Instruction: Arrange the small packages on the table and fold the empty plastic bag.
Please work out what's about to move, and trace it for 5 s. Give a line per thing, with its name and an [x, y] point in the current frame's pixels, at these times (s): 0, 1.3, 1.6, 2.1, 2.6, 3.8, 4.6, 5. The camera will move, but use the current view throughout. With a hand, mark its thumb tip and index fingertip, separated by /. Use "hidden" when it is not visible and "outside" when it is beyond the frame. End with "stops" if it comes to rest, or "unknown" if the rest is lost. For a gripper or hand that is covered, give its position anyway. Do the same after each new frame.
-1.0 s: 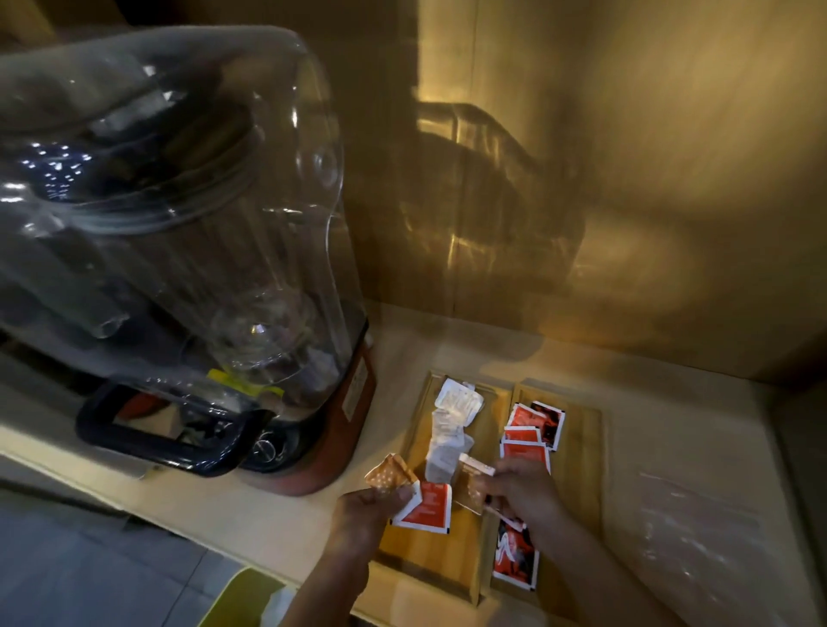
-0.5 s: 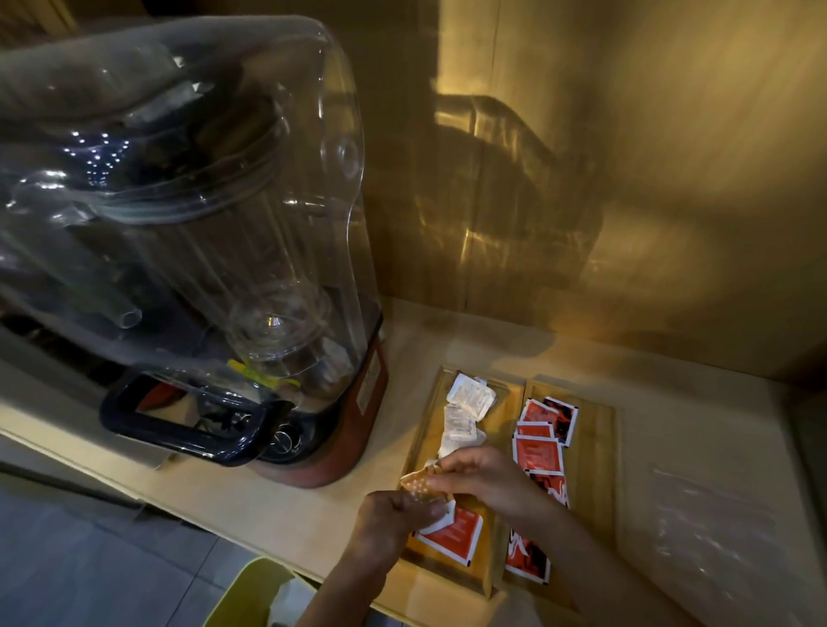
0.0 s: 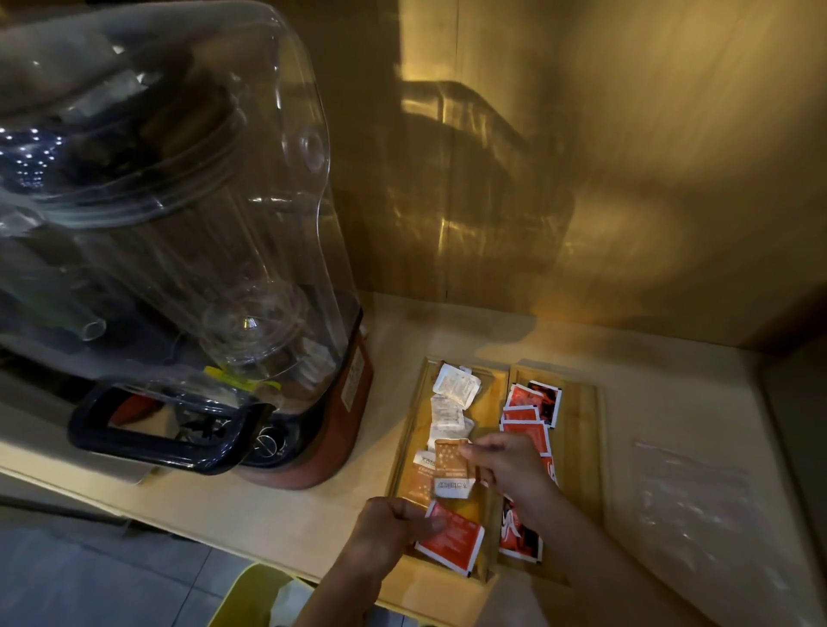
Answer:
clear plastic zip bag: [704, 520] [741, 532] [744, 532] [756, 525] [770, 525] [777, 472] [729, 446] [731, 491]
orange packet with white end: [452, 467] [422, 449] stops
red sachet with white border: [450, 538] [546, 485] stops
left hand: [445, 523]/[434, 528] [528, 485]/[527, 492] [557, 467]/[549, 472] [676, 520]/[659, 497] [674, 518]/[653, 474] [648, 435]/[657, 445] [595, 410]/[616, 411] [572, 408]/[610, 411]
right hand: [460, 448]/[459, 454] [658, 526]/[667, 521] [654, 530]/[662, 533] [720, 527]/[705, 524] [736, 538]/[763, 534] [724, 447]/[709, 443] [690, 442]/[677, 429] [711, 466]/[717, 469]

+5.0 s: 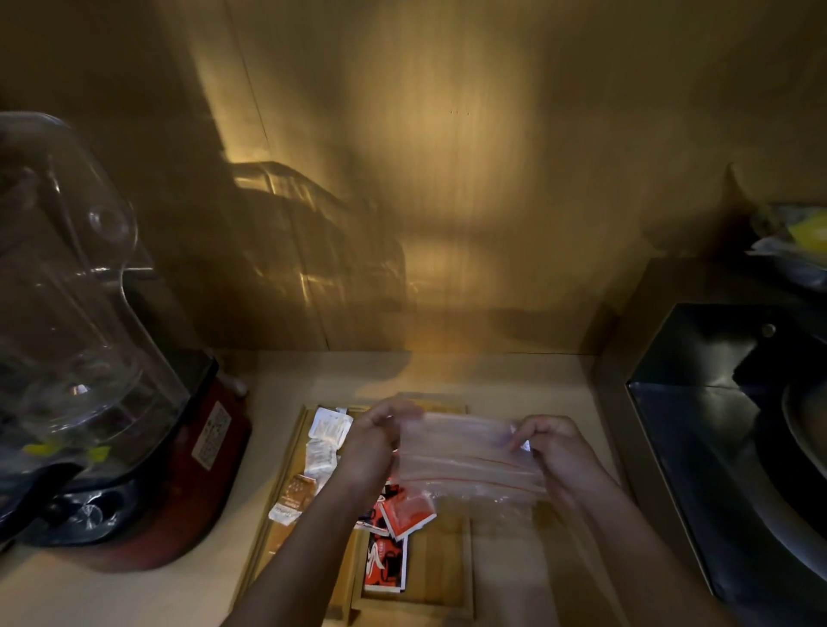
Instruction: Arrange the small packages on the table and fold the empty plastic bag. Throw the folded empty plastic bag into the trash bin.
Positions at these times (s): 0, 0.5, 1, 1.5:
clear plastic zip bag: [468, 459] [459, 477] [359, 498] outside
left hand: [403, 424]/[424, 418] [435, 482]/[435, 460] [334, 513]/[331, 497] outside
right hand: [525, 455]/[511, 453] [501, 438]/[485, 417] [391, 508]/[389, 472] outside

